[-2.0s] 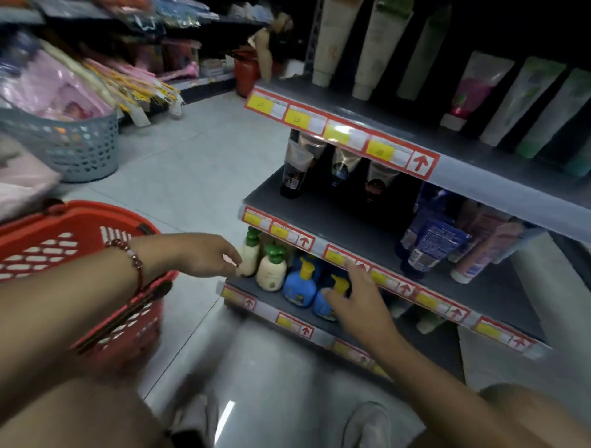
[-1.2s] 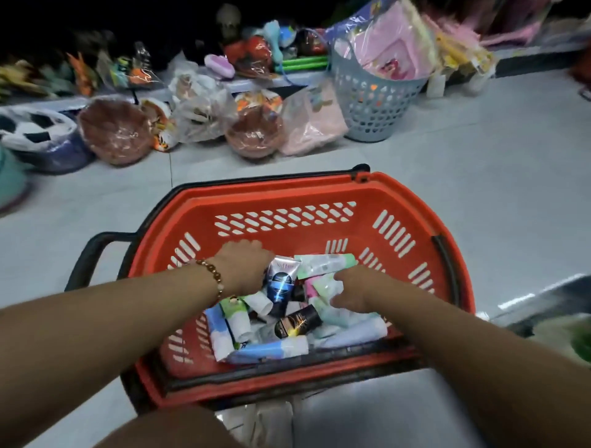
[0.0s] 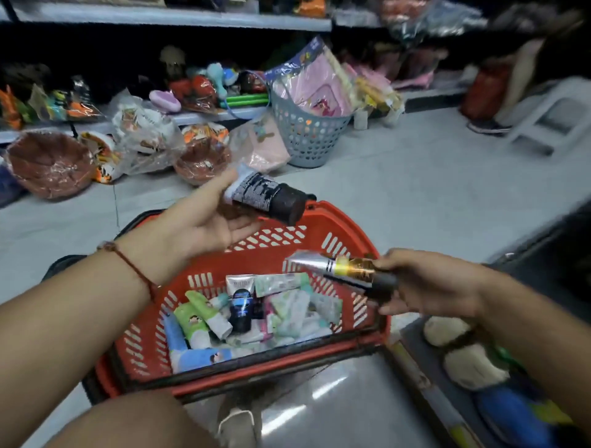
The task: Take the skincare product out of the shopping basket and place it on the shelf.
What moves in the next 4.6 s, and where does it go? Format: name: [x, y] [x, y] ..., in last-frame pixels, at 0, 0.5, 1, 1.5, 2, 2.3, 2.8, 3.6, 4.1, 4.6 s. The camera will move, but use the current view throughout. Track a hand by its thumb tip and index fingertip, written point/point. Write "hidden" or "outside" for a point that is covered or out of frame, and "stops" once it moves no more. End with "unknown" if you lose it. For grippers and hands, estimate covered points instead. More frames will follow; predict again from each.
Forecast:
silver and black tube with orange label: [344, 271] outside outside outside stops
silver and black tube: [266, 195] [551, 277] outside [549, 309] outside outside outside outside stops
left hand: [247, 172]/[255, 191] [524, 227]/[547, 255] outside [567, 284]/[575, 295] outside outside outside/[568, 376] [482, 343]/[456, 312] [231, 310]/[227, 294] [222, 303]/[250, 282]
right hand: [368, 276]/[354, 283] outside outside [550, 301]/[582, 282] outside/[581, 329] outside outside outside [325, 316]/[332, 299] [299, 311]/[283, 304]

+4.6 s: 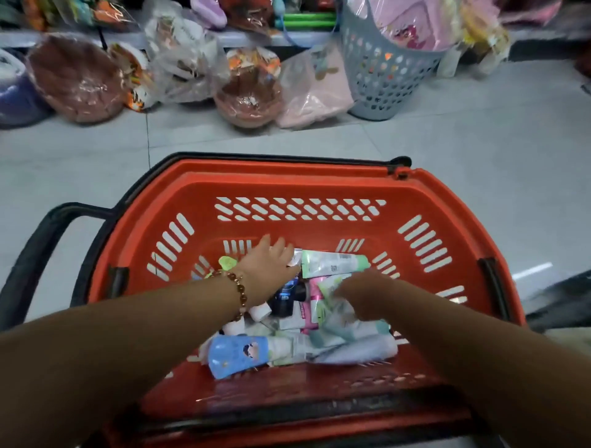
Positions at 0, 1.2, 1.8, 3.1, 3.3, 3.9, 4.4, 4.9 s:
silver and black tube with blue label: [286, 290] outside hidden hidden hidden hidden hidden outside
left hand: [261, 281]/[296, 260] outside unknown

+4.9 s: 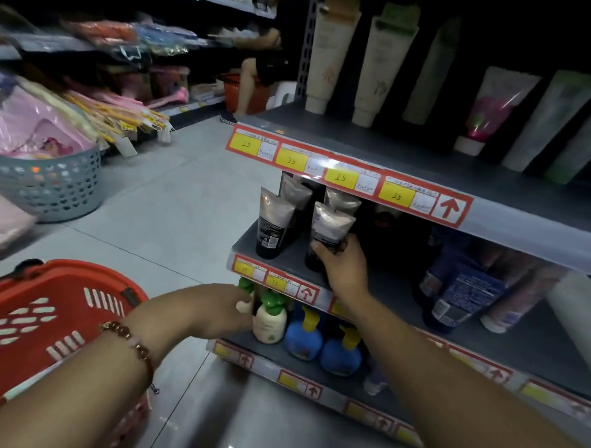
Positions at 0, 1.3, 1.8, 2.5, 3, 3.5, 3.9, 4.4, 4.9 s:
white tube with green cap: [50, 378] [50, 378] [73, 363] outside [208, 329] [344, 342] [424, 354] [533, 256] [490, 217]
white tube with green cap: hidden hidden [92, 360] [59, 360] [232, 313] [409, 347] [497, 367] outside outside
left hand: [254, 319]/[247, 310] outside [65, 387]/[33, 382] outside [215, 258]/[242, 274] [350, 283]/[365, 309] [450, 339]/[458, 336] outside/[585, 240] [551, 188]/[536, 183]
right hand: [313, 243]/[328, 237] [88, 370]/[100, 358] [122, 360]/[120, 346] [91, 344]/[93, 338] [204, 238]/[200, 252] [381, 304]/[361, 315] [448, 352]/[424, 342] outside [578, 157]/outside

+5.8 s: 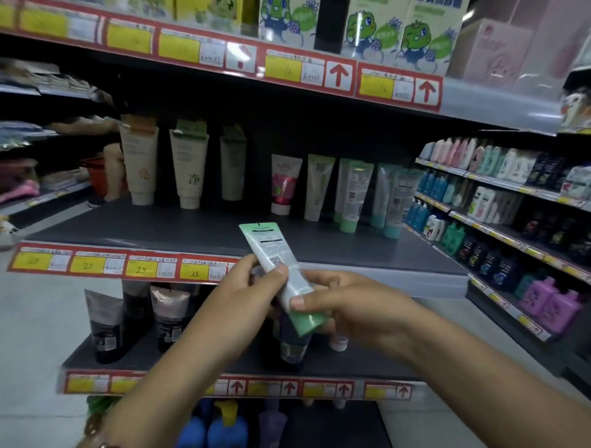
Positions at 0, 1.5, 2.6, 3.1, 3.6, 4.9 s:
white tube with green cap: [282, 276] hidden hidden hidden [360, 206] [360, 206]
pale tube with teal cap: hidden hidden outside outside [166, 384] [413, 210]
lime green cartoon tube with white cap: hidden hidden outside outside [100, 406] [287, 284]
right hand: [291, 311]/[282, 281] outside outside outside [141, 366]/[113, 387] [398, 233]/[406, 217]

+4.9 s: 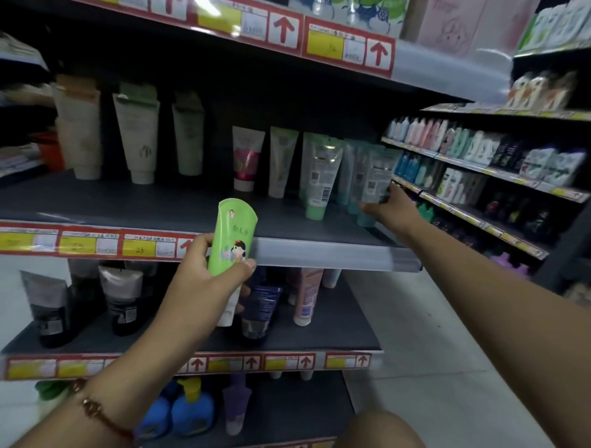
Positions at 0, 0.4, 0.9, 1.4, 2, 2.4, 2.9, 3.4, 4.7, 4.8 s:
lime green cartoon tube with white cap: [231, 257] [231, 309] outside [310, 385] stops
lime green cartoon tube with white cap: hidden hidden hidden hidden hidden hidden hidden outside [140, 305] [174, 299]
white tube with light green end and white cap: hidden hidden hidden hidden hidden hidden outside outside [211, 343] [232, 348]
left hand: [252, 258]/[241, 244] [248, 325]/[239, 296] outside outside outside outside unknown
right hand: [359, 208]/[367, 192] [276, 298]/[287, 274] [248, 447]/outside [304, 391]/[311, 383] [270, 437]/[272, 439] outside outside outside [158, 353]/[152, 361] [175, 370]/[187, 347]

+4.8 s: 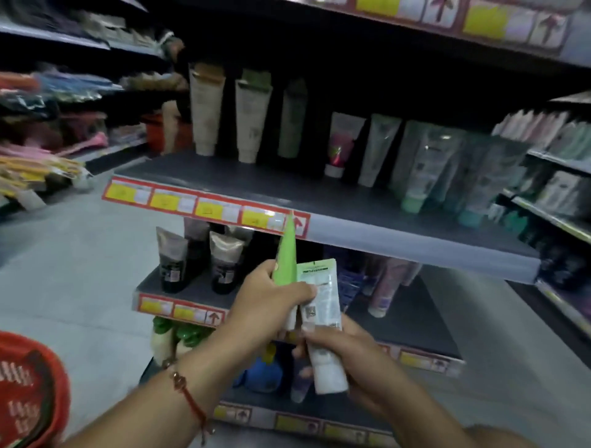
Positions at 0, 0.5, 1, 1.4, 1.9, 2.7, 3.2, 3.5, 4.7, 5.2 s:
lime green cartoon tube with white cap: [287, 268] [333, 211] [299, 213] [305, 216] [346, 308] [398, 394] [393, 395] [389, 401] hidden hidden
white tube with light green end and white cap: [321, 323] [388, 178] [376, 156] [374, 159] [374, 159] [374, 159] [374, 159] [374, 159] hidden hidden
left hand: [313, 288]/[302, 277] [376, 219]/[351, 219] [326, 223]/[313, 222] [332, 225]/[324, 222] [364, 342]/[375, 335] [272, 445]/[267, 416] [266, 434]/[259, 421] [257, 416]/[243, 405] outside outside
right hand: [292, 329]/[294, 313] [385, 199]/[391, 184] [356, 173]/[377, 163] [347, 178]/[359, 169] [326, 313]/[324, 301] [385, 399]/[394, 395] [374, 408]/[391, 409] [297, 428]/[311, 418] outside outside

